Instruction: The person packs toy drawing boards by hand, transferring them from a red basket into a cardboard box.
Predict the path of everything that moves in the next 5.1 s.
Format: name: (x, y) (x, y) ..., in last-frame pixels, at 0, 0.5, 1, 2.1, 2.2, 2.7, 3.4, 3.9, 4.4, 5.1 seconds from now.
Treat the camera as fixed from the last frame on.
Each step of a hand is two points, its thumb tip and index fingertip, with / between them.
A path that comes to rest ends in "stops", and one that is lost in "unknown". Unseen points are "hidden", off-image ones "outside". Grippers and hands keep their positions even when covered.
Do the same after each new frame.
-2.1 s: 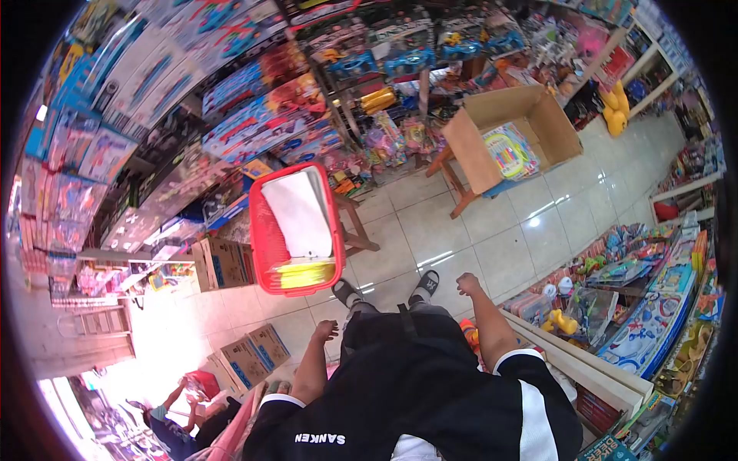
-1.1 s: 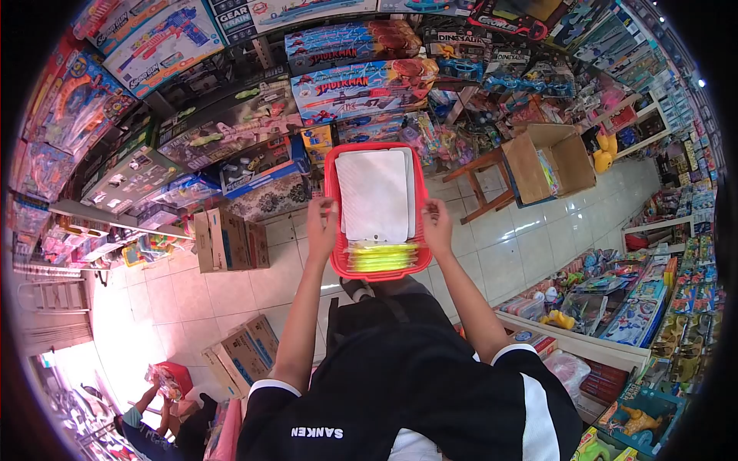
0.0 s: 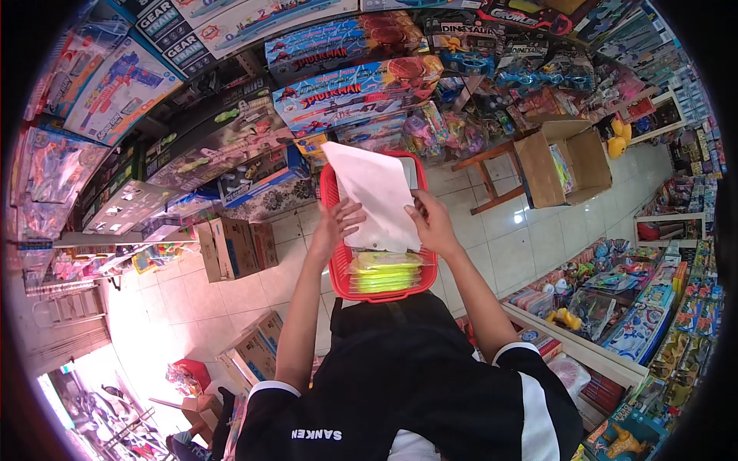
green apple abacus board on a printed card: (374, 198) (340, 212) (322, 238) hidden hidden hidden hidden hidden hidden hidden
green apple abacus board on a printed card: hidden (397, 190) (379, 208) (442, 258) (473, 258) (558, 272) (586, 227) (585, 168) (557, 167) (550, 177)
left hand: (323, 203)/(351, 200) (305, 227)/(305, 212) (290, 256)/(291, 244) (378, 255)/(404, 244) (432, 263)/(433, 253) (541, 268)/(538, 263) (580, 225)/(573, 219) (582, 159)/(576, 154) (552, 159)/(547, 155) (544, 166)/(537, 154)
right hand: (409, 210)/(409, 197) (400, 209)/(404, 187) (394, 202)/(406, 191) (490, 276)/(489, 268) (519, 279)/(517, 271) (576, 287)/(577, 274) (597, 244)/(596, 242) (593, 187)/(596, 192) (564, 176)/(568, 193) (557, 189)/(563, 201)

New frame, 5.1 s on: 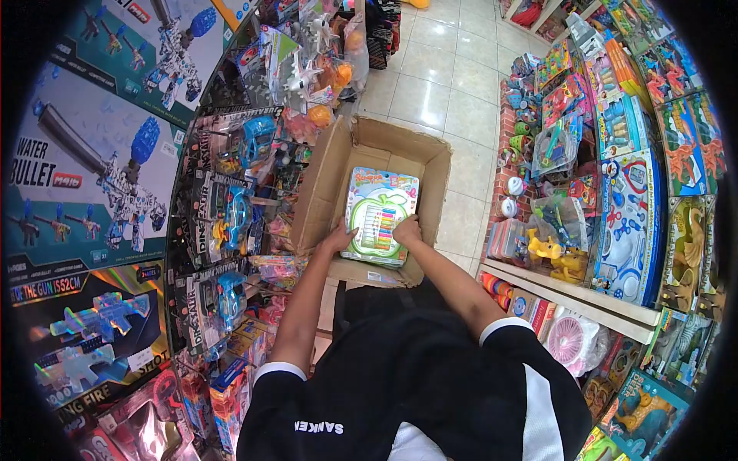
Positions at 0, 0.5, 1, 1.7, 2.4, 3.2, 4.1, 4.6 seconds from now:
yellow apple abacus board in a clear bag: hidden hidden hidden hidden (334, 429) (334, 429) (325, 416) (324, 439)
left hand: (359, 229)/(344, 216) (351, 242)/(343, 231) (309, 282)/(303, 280) (381, 353)/(380, 355) (394, 411)/(397, 408) (367, 435)/(370, 432) (316, 424)/(315, 419) (306, 441)/(320, 429)
right hand: (396, 228)/(417, 217) (408, 228)/(410, 217) (426, 266)/(426, 261) (466, 308)/(467, 308) (438, 316)/(443, 317) (408, 357)/(411, 354) (321, 405)/(308, 398) (327, 439)/(322, 438)

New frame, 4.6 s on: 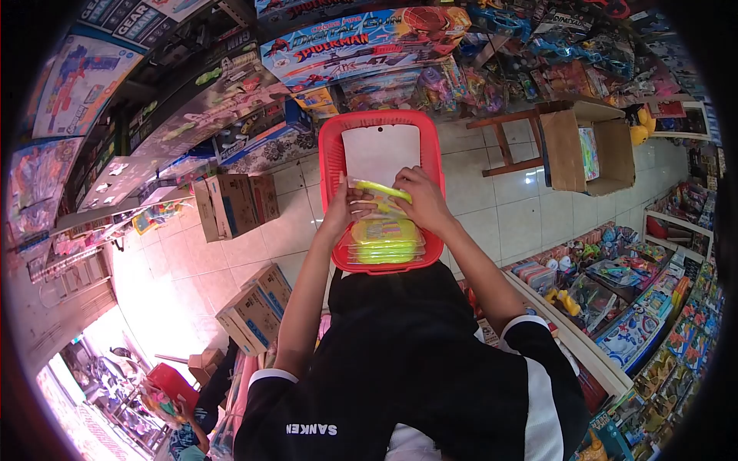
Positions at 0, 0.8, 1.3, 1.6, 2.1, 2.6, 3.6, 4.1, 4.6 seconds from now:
yellow apple abacus board in a clear bag: (379, 198) (313, 221) (311, 231) (365, 232) hidden hidden hidden hidden hidden
yellow apple abacus board in a clear bag: (385, 232) (379, 244) (404, 228) (493, 201) (545, 232) (567, 234) (598, 162) (580, 157) (573, 160)
left hand: (342, 177)/(364, 190) (293, 241)/(295, 223) (287, 254)/(292, 239) (335, 245)/(339, 229) (522, 246)/(516, 224) (552, 240)/(552, 226) (603, 148)/(594, 143) (583, 145)/(580, 132) (565, 154)/(571, 135)
right hand: (398, 200)/(397, 191) (391, 243)/(395, 227) (441, 235)/(438, 229) (529, 237)/(520, 228) (551, 273)/(544, 266) (591, 268)/(582, 260) (604, 183)/(600, 187) (574, 165)/(585, 185) (564, 175)/(579, 188)

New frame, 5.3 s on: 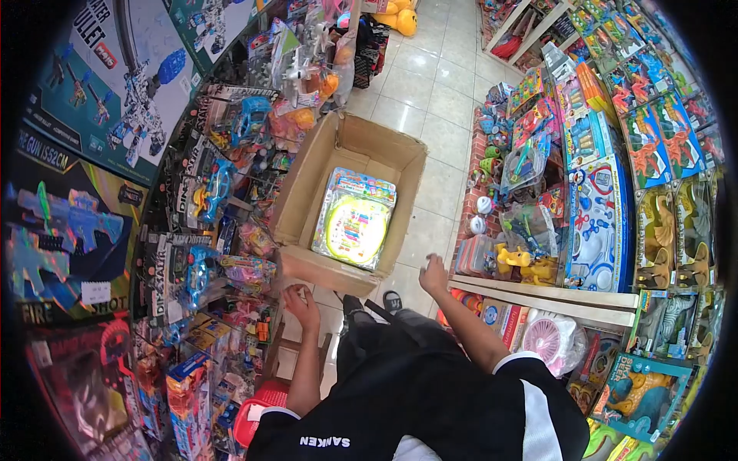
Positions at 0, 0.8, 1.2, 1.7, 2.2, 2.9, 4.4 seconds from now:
yellow apple abacus board in a clear bag: hidden hidden hidden hidden outside (326, 448) outside
left hand: (306, 288)/(300, 286) (371, 394)/(373, 394) (363, 418)/(365, 416) (324, 450)/(326, 447) outside (324, 454)/(321, 451) outside
right hand: (424, 267)/(431, 256) (454, 323)/(456, 324) (424, 323)/(426, 324) (374, 366)/(378, 363) (320, 454)/(315, 449) (332, 448)/(326, 438) (327, 452)/(324, 443)

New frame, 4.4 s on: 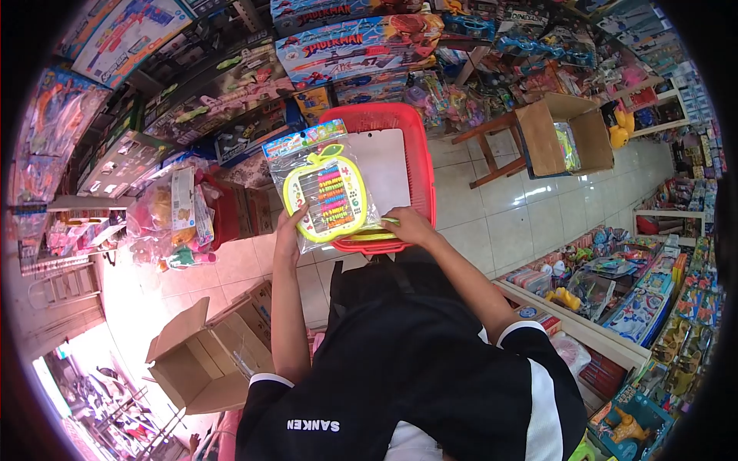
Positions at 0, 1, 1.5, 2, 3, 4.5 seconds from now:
yellow apple abacus board in a clear bag: (323, 194) (365, 191) hidden hidden hidden hidden
yellow apple abacus board in a clear bag: (378, 228) (386, 152) (481, 173) (553, 201) (576, 143) (560, 149)
left hand: (305, 207)/(306, 199) (333, 176)/(348, 173) (443, 175)/(446, 172) (531, 193)/(530, 192) (573, 126)/(567, 124) (551, 138)/(553, 129)
right hand: (382, 225)/(385, 219) (428, 185)/(426, 167) (510, 217)/(506, 199) (575, 219)/(569, 211) (583, 161)/(579, 163) (555, 162)/(566, 180)

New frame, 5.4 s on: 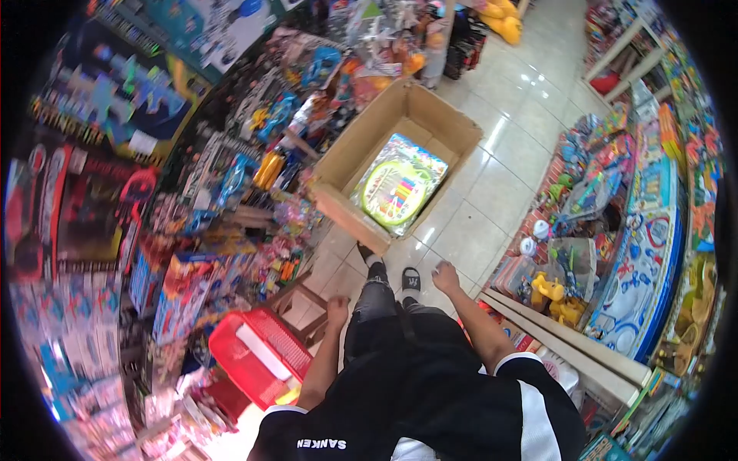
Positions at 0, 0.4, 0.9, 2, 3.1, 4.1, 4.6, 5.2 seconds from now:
yellow apple abacus board in a clear bag: hidden hidden hidden (281, 397) (249, 410) (249, 407) (246, 408) (264, 407)
yellow apple abacus board in a clear bag: hidden hidden hidden hidden hidden (285, 401) (247, 366) (231, 411)
left hand: (346, 297)/(344, 298) (356, 371)/(355, 370) (333, 387)/(338, 387) (276, 403)/(274, 398) (249, 415)/(238, 406) (249, 424)/(245, 415) (244, 422)/(243, 417) (246, 408)/(244, 403)
right hand: (433, 271)/(439, 267) (449, 299)/(453, 304) (399, 290)/(403, 291) (287, 398)/(287, 389) (263, 422)/(255, 420) (289, 405)/(291, 396) (258, 366)/(264, 361) (251, 412)/(247, 413)

